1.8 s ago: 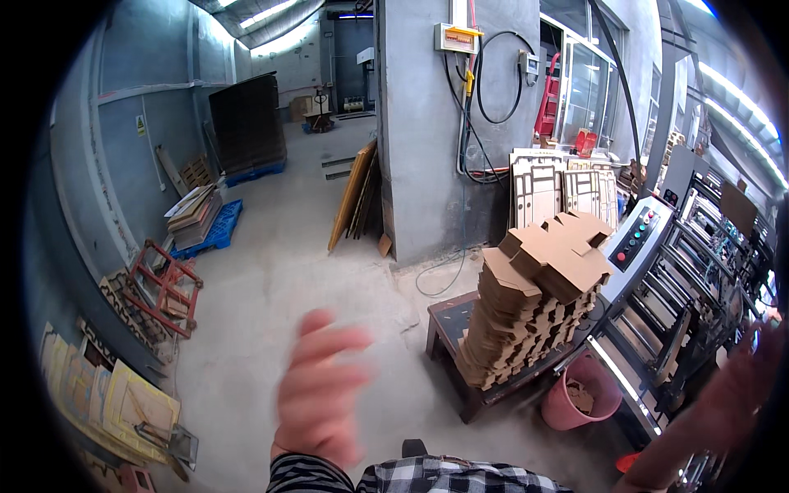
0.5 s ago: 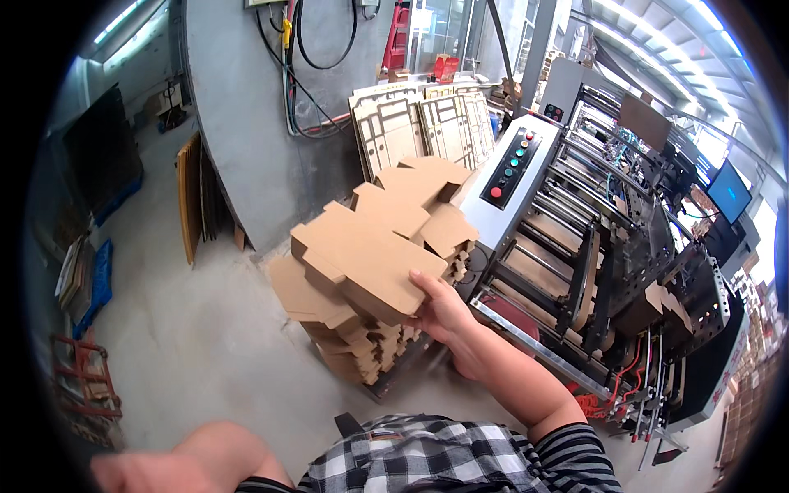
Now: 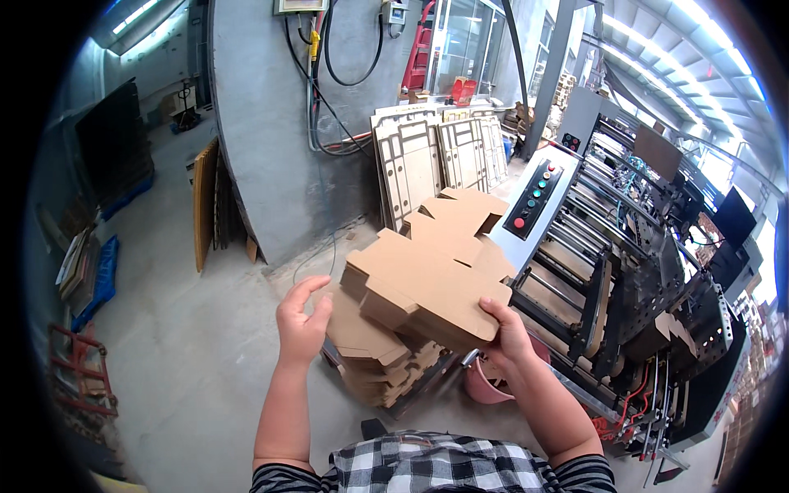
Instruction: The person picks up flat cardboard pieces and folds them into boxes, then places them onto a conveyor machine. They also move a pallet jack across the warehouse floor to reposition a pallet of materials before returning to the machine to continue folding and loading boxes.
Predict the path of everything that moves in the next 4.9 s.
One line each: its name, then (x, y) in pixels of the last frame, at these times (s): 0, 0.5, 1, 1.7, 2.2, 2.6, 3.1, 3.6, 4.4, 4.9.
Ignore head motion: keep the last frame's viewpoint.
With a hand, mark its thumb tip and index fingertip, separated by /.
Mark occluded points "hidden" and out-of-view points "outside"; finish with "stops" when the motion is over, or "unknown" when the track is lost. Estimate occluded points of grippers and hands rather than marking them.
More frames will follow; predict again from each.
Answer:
bundle of flat cardboard box blanks: (432, 261) (453, 264) (450, 258) (478, 249) (464, 254) (471, 256) (489, 189) (390, 194) (406, 240) (415, 254)
left hand: (326, 299)/(325, 280) (330, 298)/(327, 280) (425, 384)/(432, 343) (457, 403)/(487, 351) (387, 288)/(377, 263) (411, 307)/(389, 269) (346, 196)/(324, 174) (290, 206)/(292, 169) (337, 315)/(314, 276) (329, 315)/(267, 267)
right hand: (485, 301)/(475, 294) (466, 305)/(465, 297) (472, 312)/(473, 299) (534, 326)/(517, 301) (530, 346)/(514, 303) (523, 361)/(522, 309) (575, 300)/(565, 227) (587, 227)/(543, 146) (540, 176)/(495, 138) (536, 192)/(510, 136)

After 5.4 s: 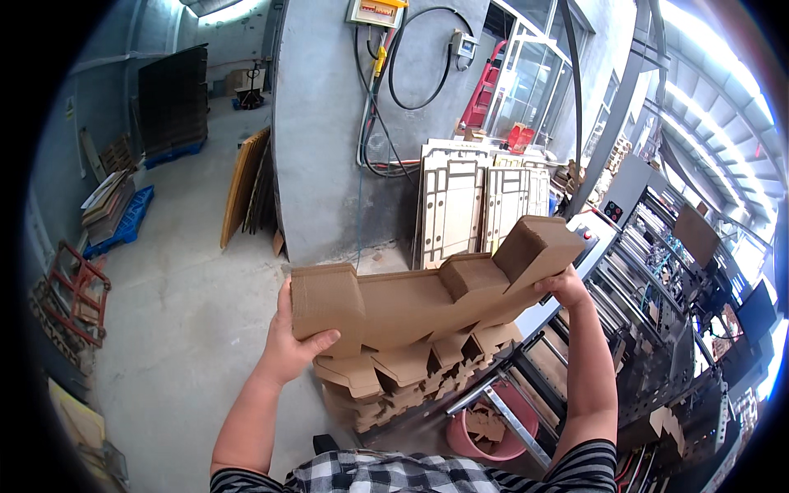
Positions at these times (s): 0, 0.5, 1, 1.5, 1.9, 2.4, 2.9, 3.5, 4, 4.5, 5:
bundle of flat cardboard box blanks: (425, 299) (428, 300) (430, 304) (425, 302) (527, 324) (689, 477) (687, 436) (673, 419) (654, 417) (654, 428) (655, 420)
left hand: (337, 333)/(296, 271) (341, 333)/(296, 271) (345, 338)/(306, 280) (346, 348)/(306, 288) (387, 433)/(276, 372) (583, 463)/(618, 420) (585, 435)/(610, 403) (586, 424)/(603, 397) (575, 438)/(598, 411) (572, 441)/(584, 426) (575, 445)/(587, 431)
right hand: (535, 289)/(533, 258) (531, 292)/(530, 266) (581, 267)/(611, 218) (472, 313)/(463, 276) (577, 355)/(609, 320) (692, 488)/(696, 484) (702, 440)/(697, 441) (683, 420)/(678, 425) (668, 424)/(660, 426) (671, 421)/(660, 429) (676, 421)/(657, 434)

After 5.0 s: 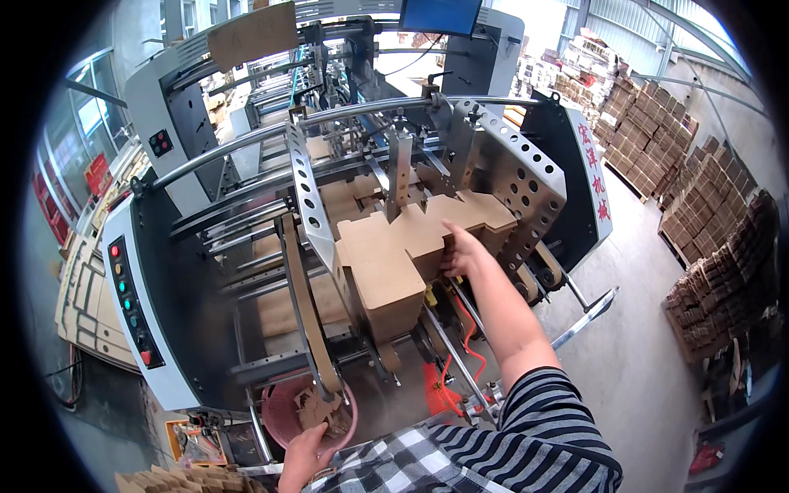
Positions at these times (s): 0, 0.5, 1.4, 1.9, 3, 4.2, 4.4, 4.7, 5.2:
left hand: (336, 453)/(324, 426) (340, 454)/(330, 429) (397, 318)/(396, 310) (403, 320)/(403, 314) (375, 455)/(373, 444) outside outside outside unknown
right hand: (437, 221)/(438, 246) (483, 214)/(496, 232) (433, 269)/(436, 269) (433, 282)/(437, 282) (465, 265)/(471, 261) outside outside outside unknown

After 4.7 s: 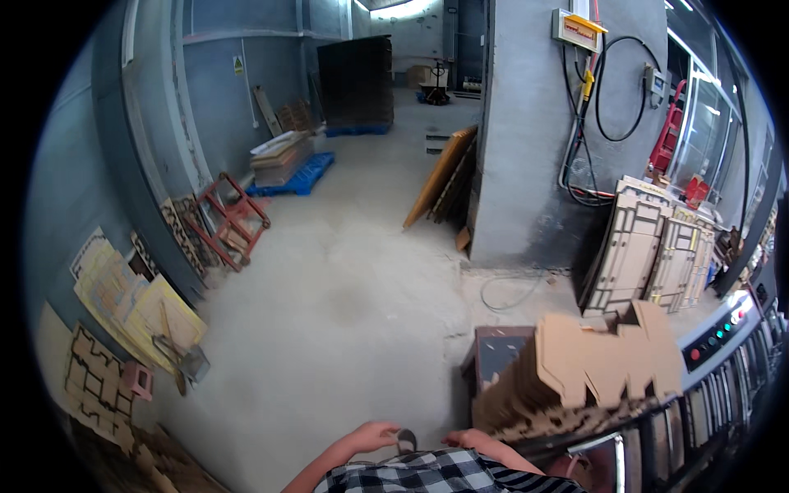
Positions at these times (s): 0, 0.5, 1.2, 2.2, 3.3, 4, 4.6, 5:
left hand: (394, 442)/(395, 430) (296, 384)/(292, 386) (349, 212)/(351, 211) (335, 152)/(335, 153) (376, 123)/(375, 125) (370, 131)/(366, 134) (407, 105)/(406, 106) (392, 112)/(391, 114)
right hand: (454, 445)/(444, 442) (418, 352)/(417, 346) (397, 236)/(403, 240) (375, 147)/(382, 151) (413, 149)/(416, 152) (421, 113)/(422, 115) (430, 122)/(432, 124) (424, 100)/(426, 102)

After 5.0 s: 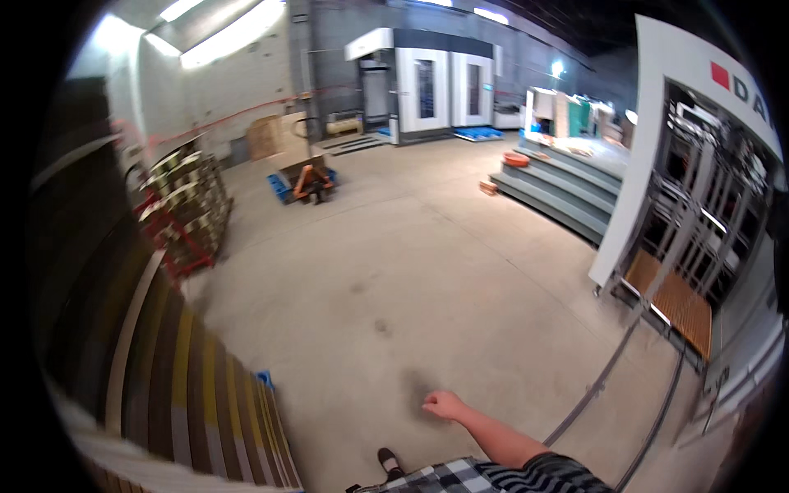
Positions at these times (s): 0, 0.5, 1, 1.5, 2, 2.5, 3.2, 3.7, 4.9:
left hand: outside (304, 338)/(304, 335) (286, 320)/(283, 323) (281, 233)/(281, 234) (270, 255)/(268, 258) (284, 172)/(281, 173) (293, 152)/(290, 154) (301, 126)/(298, 120) (310, 124)/(306, 122)
right hand: (427, 409)/(430, 406) (460, 398)/(469, 404) (349, 245)/(354, 246) (348, 240)/(353, 244) (315, 187)/(318, 187) (304, 177)/(306, 175) (311, 167)/(314, 165) (307, 158)/(311, 155) (312, 158)/(315, 155)

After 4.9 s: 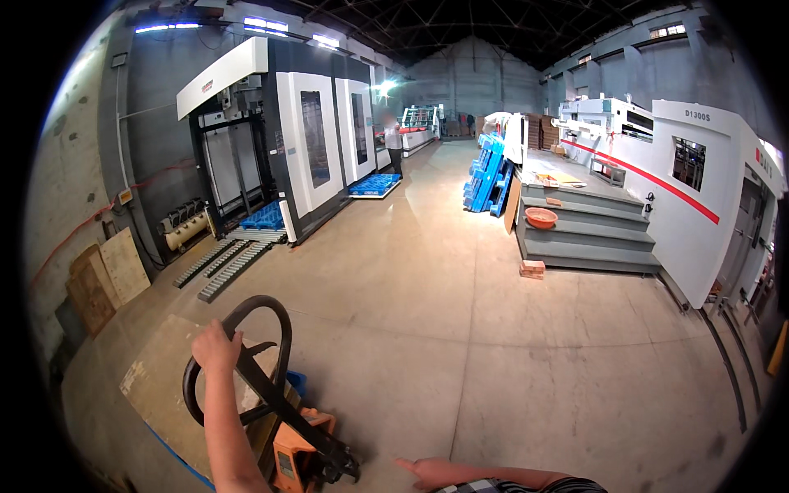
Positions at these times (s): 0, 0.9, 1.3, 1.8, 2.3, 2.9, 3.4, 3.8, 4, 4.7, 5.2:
orange pallet jack: (302, 438) (295, 412) (310, 431) (305, 446) (329, 475) (370, 489) outside outside outside outside outside
blue pallet loaded with sheets and a wooden top board: (191, 394) (191, 394) (191, 394) (191, 394) outside outside outside outside (658, 480) outside (676, 450)
left hand: (238, 336)/(219, 333) (228, 321)/(208, 309) (283, 350)/(264, 346) (380, 476)/(368, 465) outside outside outside outside outside unknown
right hand: (418, 485)/(397, 463) (713, 428)/(721, 416) (595, 364)/(599, 345) (427, 413)/(424, 403) outside outside (642, 474)/(633, 472) (671, 439)/(665, 437) (681, 409)/(679, 406) (662, 398)/(661, 394) (699, 438)/(704, 419)

